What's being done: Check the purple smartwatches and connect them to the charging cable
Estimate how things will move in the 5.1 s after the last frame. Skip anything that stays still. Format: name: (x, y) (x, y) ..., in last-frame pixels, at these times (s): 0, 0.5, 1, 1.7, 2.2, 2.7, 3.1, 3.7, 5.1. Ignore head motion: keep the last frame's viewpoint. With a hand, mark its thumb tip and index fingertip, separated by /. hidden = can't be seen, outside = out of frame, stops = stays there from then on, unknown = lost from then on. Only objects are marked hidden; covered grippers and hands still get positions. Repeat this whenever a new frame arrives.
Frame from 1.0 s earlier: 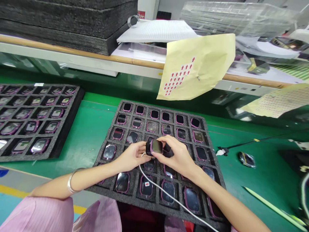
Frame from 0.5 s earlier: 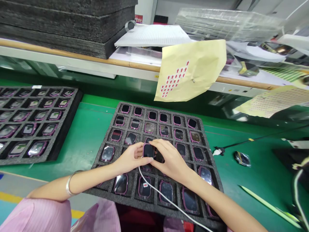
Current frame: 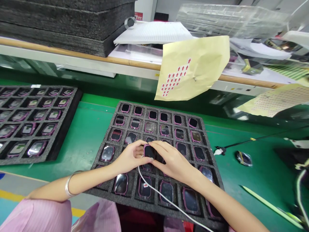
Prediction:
purple smartwatch: (149, 151) (148, 152) (147, 154) (150, 163) (151, 163) (150, 160) (150, 159) (149, 158) (153, 167)
white charging cable with black connector: (167, 198) (166, 199) (172, 200) (177, 205) (175, 205) (173, 203) (174, 203) (173, 203) hidden
left hand: (153, 161)/(151, 147) (153, 158)/(153, 153) (152, 158)/(151, 155) (154, 166)/(155, 162) (153, 166)/(150, 168) (152, 161)/(150, 164) stops
right hand: (151, 159)/(147, 146) (150, 157)/(147, 145) (146, 164)/(146, 146) (159, 166)/(148, 152) (157, 169)/(150, 153) (156, 162)/(148, 149) (156, 162)/(149, 150) (155, 161)/(149, 149) (163, 177)/(145, 153)

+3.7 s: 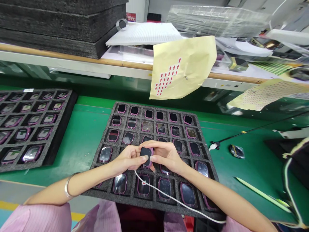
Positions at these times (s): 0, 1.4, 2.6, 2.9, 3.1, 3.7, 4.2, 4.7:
purple smartwatch: (146, 156) (150, 164) (145, 158) (147, 159) (147, 159) (146, 156) (145, 152) (151, 138)
white charging cable with black connector: (170, 197) hidden (170, 202) (173, 206) (173, 206) (171, 203) (152, 187) (128, 159)
right hand: (152, 158)/(145, 147) (159, 172)/(142, 151) (152, 162)/(144, 149) (153, 165)/(144, 151) (152, 164)/(145, 150) (150, 158)/(145, 147) (148, 154)/(144, 142) (151, 143)/(145, 136)

